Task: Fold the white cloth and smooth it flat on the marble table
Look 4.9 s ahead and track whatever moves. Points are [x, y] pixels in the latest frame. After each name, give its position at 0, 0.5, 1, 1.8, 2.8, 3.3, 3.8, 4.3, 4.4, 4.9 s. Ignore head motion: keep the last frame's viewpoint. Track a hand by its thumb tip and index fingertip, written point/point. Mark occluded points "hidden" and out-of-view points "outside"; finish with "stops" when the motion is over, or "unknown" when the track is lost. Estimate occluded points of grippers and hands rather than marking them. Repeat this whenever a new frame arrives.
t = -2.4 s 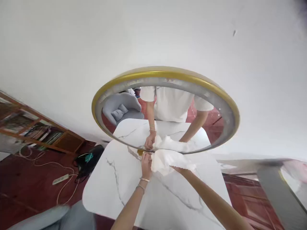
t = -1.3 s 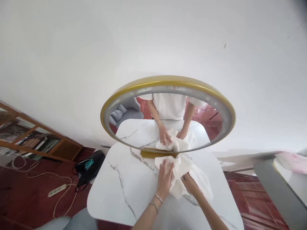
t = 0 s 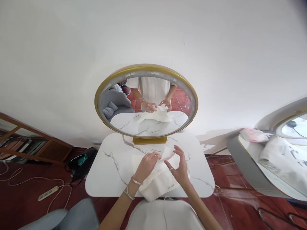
white cloth: [159, 176] [161, 180] [163, 181] [185, 183] [191, 192] [177, 173] [178, 169] [179, 160] [180, 160] [182, 156]
left hand: [157, 158]/[162, 159] [160, 168]/[168, 170] [162, 170]/[171, 173] [160, 171]/[155, 175] [152, 150]/[154, 153] [166, 153]/[166, 146] [159, 144]/[160, 143] [171, 140]/[164, 135] [169, 138]/[164, 135] [175, 134]/[172, 134]
right hand: [167, 160]/[172, 152] [171, 167]/[174, 166] [173, 177]/[177, 173] [202, 162]/[202, 161] [217, 150]/[221, 147] [183, 158]/[184, 150] [183, 156]/[183, 149] [175, 145]/[174, 138] [172, 142]/[170, 136] [181, 138]/[181, 133]

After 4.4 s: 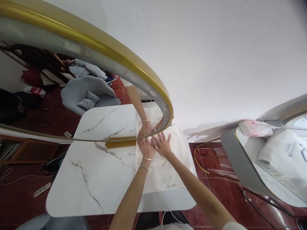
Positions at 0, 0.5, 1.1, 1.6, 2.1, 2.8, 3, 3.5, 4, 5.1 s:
white cloth: [162, 165] [166, 159] [174, 182] [170, 162] [169, 176] [127, 181] [124, 182] [157, 179] [140, 176] [120, 177]
left hand: [152, 139]/[146, 134] [160, 132]/[157, 131] [174, 166]/[174, 152] [173, 146]/[173, 136] [169, 185]/[167, 170] [123, 193]/[121, 181] [118, 195]/[114, 183] [143, 162]/[144, 155] [124, 155]/[126, 147] [120, 156]/[119, 145]
right hand: [155, 143]/[153, 136] [166, 137]/[167, 130] [180, 178]/[179, 165] [178, 158]/[180, 147] [177, 166]/[178, 155] [130, 198]/[128, 183] [127, 195]/[125, 181] [167, 167]/[170, 158] [154, 153]/[152, 147] [132, 156]/[133, 146]

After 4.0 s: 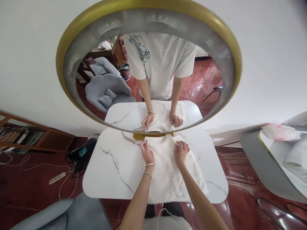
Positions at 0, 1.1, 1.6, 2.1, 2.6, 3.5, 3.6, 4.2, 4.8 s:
white cloth: [167, 167] [149, 166] [126, 162] [120, 154] [122, 154] [108, 175] [109, 173] [140, 167] [112, 175]
left hand: [150, 147]/[152, 139] [146, 147]/[145, 137] [122, 140]/[122, 133] [112, 133]/[114, 128] [124, 138]/[124, 131] [102, 186]/[98, 175] [104, 184]/[100, 173] [135, 167]/[136, 154] [107, 183]/[109, 171]
right hand: [179, 147]/[176, 141] [158, 148]/[159, 139] [130, 140]/[133, 131] unknown

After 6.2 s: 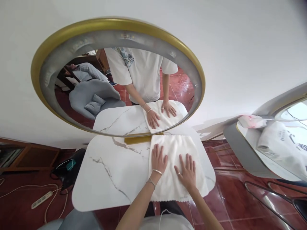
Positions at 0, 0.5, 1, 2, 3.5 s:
white cloth: [176, 166] [161, 171] [192, 168] [201, 177] [161, 93]
left hand: [165, 155]/[162, 146] [150, 159]/[148, 150] [181, 148]/[172, 139] [181, 155]/[181, 157] [192, 62]/[185, 53]
right hand: [176, 166]/[181, 156] [169, 164]/[168, 154] [201, 166]/[202, 156] [214, 151]/[217, 157] [189, 92]/[203, 73]

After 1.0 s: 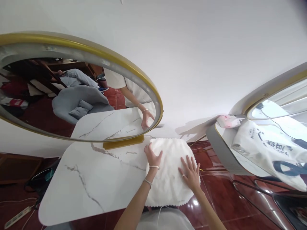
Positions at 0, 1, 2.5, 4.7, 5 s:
white cloth: [170, 171] [172, 179] [115, 99] [78, 134] [40, 109]
left hand: [160, 151]/[152, 143] [152, 158]/[152, 160] [130, 71]/[130, 63] [55, 141]/[59, 141] outside/[4, 118]
right hand: [180, 168]/[181, 158] [187, 153]/[191, 158] [145, 97]/[155, 80] [70, 131]/[81, 138] [12, 104]/[17, 108]

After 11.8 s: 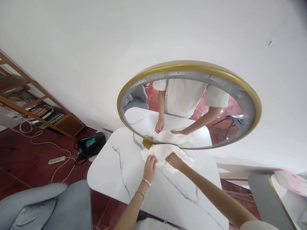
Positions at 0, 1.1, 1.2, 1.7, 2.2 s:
white cloth: [166, 155] [177, 202] [178, 204] [183, 209] [186, 211]
left hand: [155, 160]/[157, 163] [183, 184]/[187, 186] [184, 185]/[187, 185] [187, 188]/[191, 185] [194, 189]/[191, 190]
right hand: [163, 158]/[165, 161] [196, 192]/[193, 192] [196, 194]/[192, 193] [198, 192]/[194, 188] [200, 190]/[198, 189]

